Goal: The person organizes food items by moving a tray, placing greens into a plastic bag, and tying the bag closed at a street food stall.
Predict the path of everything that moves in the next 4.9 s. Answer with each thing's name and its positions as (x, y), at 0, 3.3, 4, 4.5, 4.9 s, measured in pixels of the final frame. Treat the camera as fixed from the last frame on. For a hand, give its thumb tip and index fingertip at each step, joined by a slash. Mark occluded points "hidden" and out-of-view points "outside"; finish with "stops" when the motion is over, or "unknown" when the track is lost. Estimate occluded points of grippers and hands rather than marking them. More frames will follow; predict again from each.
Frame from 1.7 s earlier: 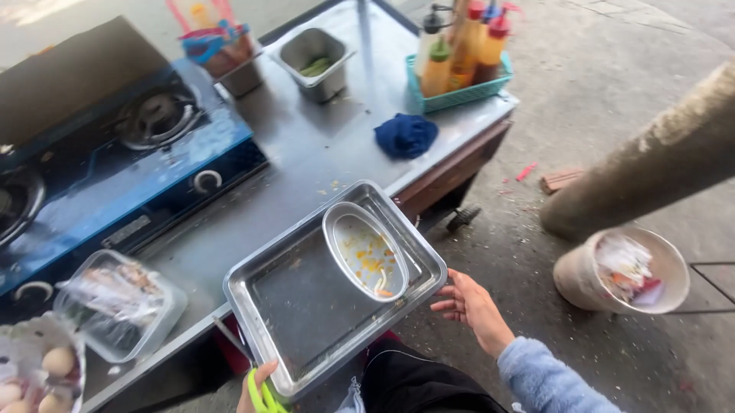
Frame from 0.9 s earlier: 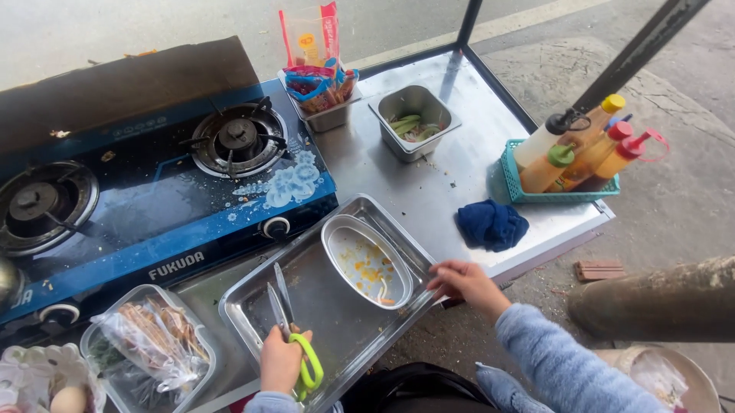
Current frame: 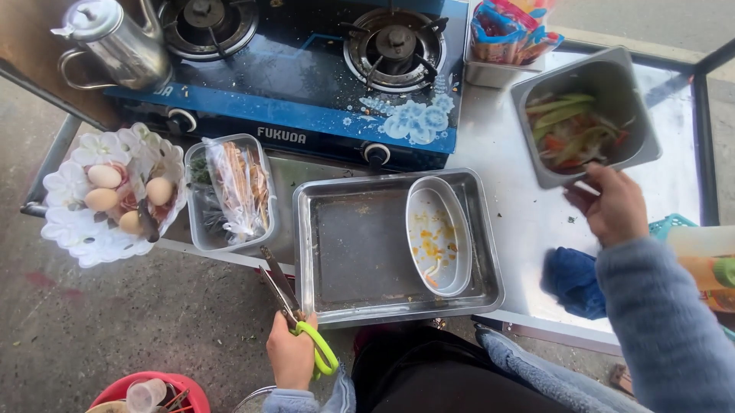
oval metal dish: (438, 236) (285, 373) outside outside (172, 400)
green-handled scissors: (301, 325) outside outside outside outside
steel container of sliced vegetables: (583, 117) (339, 229) (339, 229) hidden hidden
steel container of sausage packets: (508, 40) (446, 236) hidden hidden hidden
left hand: (314, 315)/(305, 325) outside/(248, 400) outside outside outside
right hand: (589, 168)/(588, 166) (480, 270)/(470, 273) (422, 290)/(422, 289) (224, 375)/(227, 370) (141, 407)/(147, 393)

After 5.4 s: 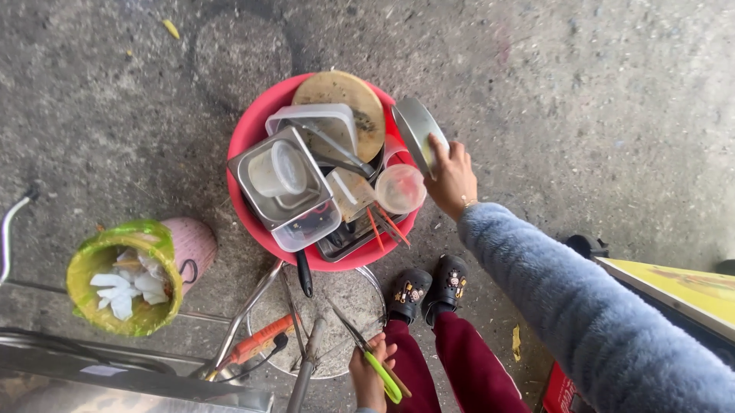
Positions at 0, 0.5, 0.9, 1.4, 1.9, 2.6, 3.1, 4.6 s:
oval metal dish: (420, 138) (414, 138) (385, 127) (388, 145) stops
green-handled scissors: (370, 356) (379, 354) (378, 334) (374, 282) (317, 275) stops
left hand: (381, 340)/(382, 335) (386, 337)/(387, 332) (388, 321)/(385, 327) (379, 285)/(374, 284) (378, 356)/(357, 346) outside outside outside
right hand: (426, 176)/(432, 138) (414, 178)/(418, 135) (403, 160)/(391, 117) (566, 277)/(588, 261) (522, 395)/(520, 378) outside outside outside

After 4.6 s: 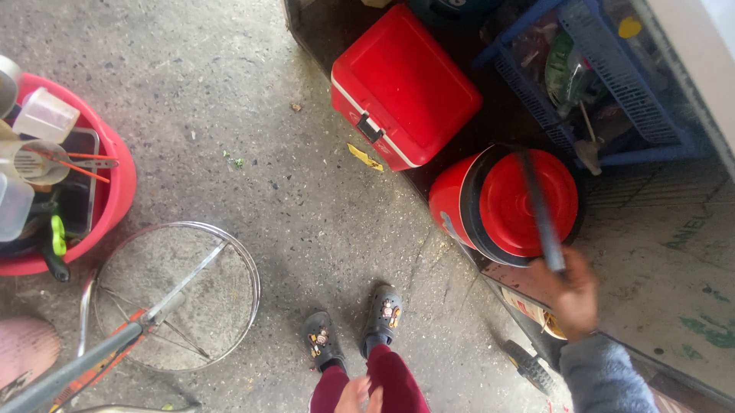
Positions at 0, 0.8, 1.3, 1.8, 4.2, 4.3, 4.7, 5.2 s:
round red lid with black rim: (526, 204) (318, 297) (331, 282) (237, 241) (220, 137) stops
red insulated bucket: (500, 204) (294, 288) (303, 267) (248, 240) (227, 147) stops
paper cup of wooden sticks: (537, 314) (537, 314) (538, 315) hidden (335, 206) stops
clear plastic bag of greens: (700, 83) (700, 83) (700, 83) (700, 83) (705, 105) (633, 136) (358, 291) (297, 324)
left hand: (390, 375)/(380, 364) (339, 323)/(332, 311) (304, 285)/(301, 281) (244, 250)/(233, 241) unknown
right hand: (535, 265)/(544, 258) (542, 331)/(535, 333) (548, 333)/(545, 331) unknown

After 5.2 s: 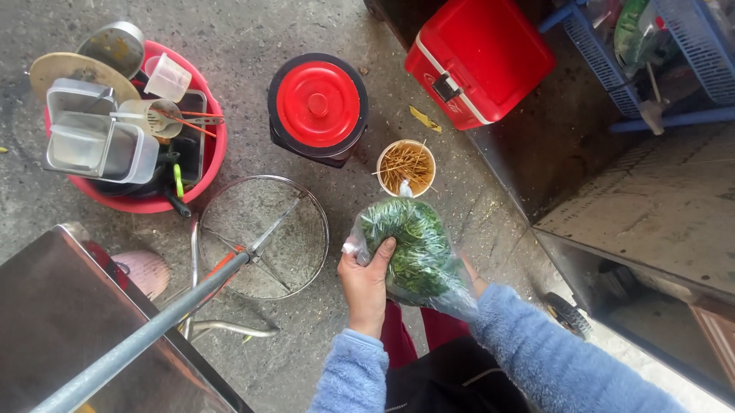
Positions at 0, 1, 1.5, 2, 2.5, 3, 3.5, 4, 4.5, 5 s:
clear plastic bag of greens: (408, 252) (461, 200) (440, 228) (404, 230) (387, 204) (446, 253) outside outside outside outside
left hand: (401, 236)/(380, 226) (436, 190)/(410, 167) (477, 186)/(468, 189) (371, 164)/(372, 165) (370, 184)/(369, 185) (369, 200)/(373, 196) unknown
right hand: (437, 242)/(438, 226) (505, 187)/(506, 168) (456, 210)/(461, 189) (431, 205)/(429, 181) (440, 191)/(438, 180) (564, 309)/(550, 297) outside outside outside outside

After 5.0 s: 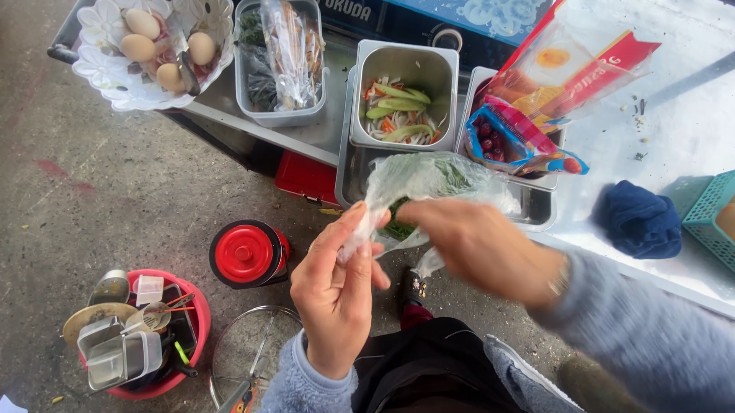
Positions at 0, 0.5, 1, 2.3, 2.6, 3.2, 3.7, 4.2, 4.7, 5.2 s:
clear plastic bag of greens: (431, 197) (429, 205) (411, 200) (444, 213) (460, 248) outside (360, 398) (395, 379) (359, 362) (410, 338)
left hand: (363, 245)/(361, 210) (357, 236)/(358, 196) (362, 238)/(360, 192) (365, 231)/(353, 240) (395, 301)/(379, 308) (379, 386)/(374, 325) outside outside outside (351, 404)/(348, 367)
right hand: (440, 226)/(414, 210) (457, 194)/(471, 209) (459, 188)/(436, 174) (599, 223)/(601, 215) (628, 232)/(629, 235) outside outside (571, 389)/(547, 386) (312, 339)/(318, 355) (420, 316)/(429, 322)

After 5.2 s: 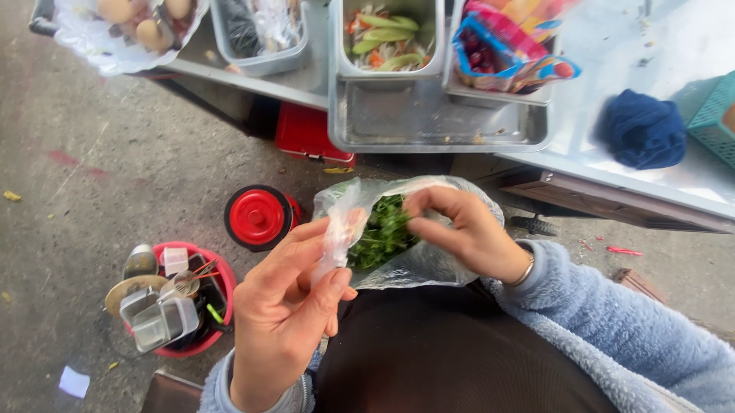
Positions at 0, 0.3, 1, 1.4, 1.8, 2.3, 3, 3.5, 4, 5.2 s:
clear plastic bag of greens: (396, 233) (523, 192) (649, 117) (646, 117) (649, 113) (638, 122) (653, 103) (661, 103) (610, 136) (583, 151)
left hand: (344, 280)/(336, 245) (500, 219)/(509, 181) (618, 101)/(635, 58) (601, 106)/(620, 76) (604, 107)/(620, 79) (604, 110)/(614, 83) (603, 106)/(601, 68) (674, 108)/(684, 84) (603, 157)/(583, 111) (515, 114)/(523, 111)
right hand: (409, 223)/(418, 227) (555, 177)/(550, 182) (662, 142)/(667, 122) (604, 159)/(600, 160) (572, 157)/(586, 143) (649, 192)/(652, 176) (675, 109)/(671, 106) (700, 95)/(688, 98) outside outside

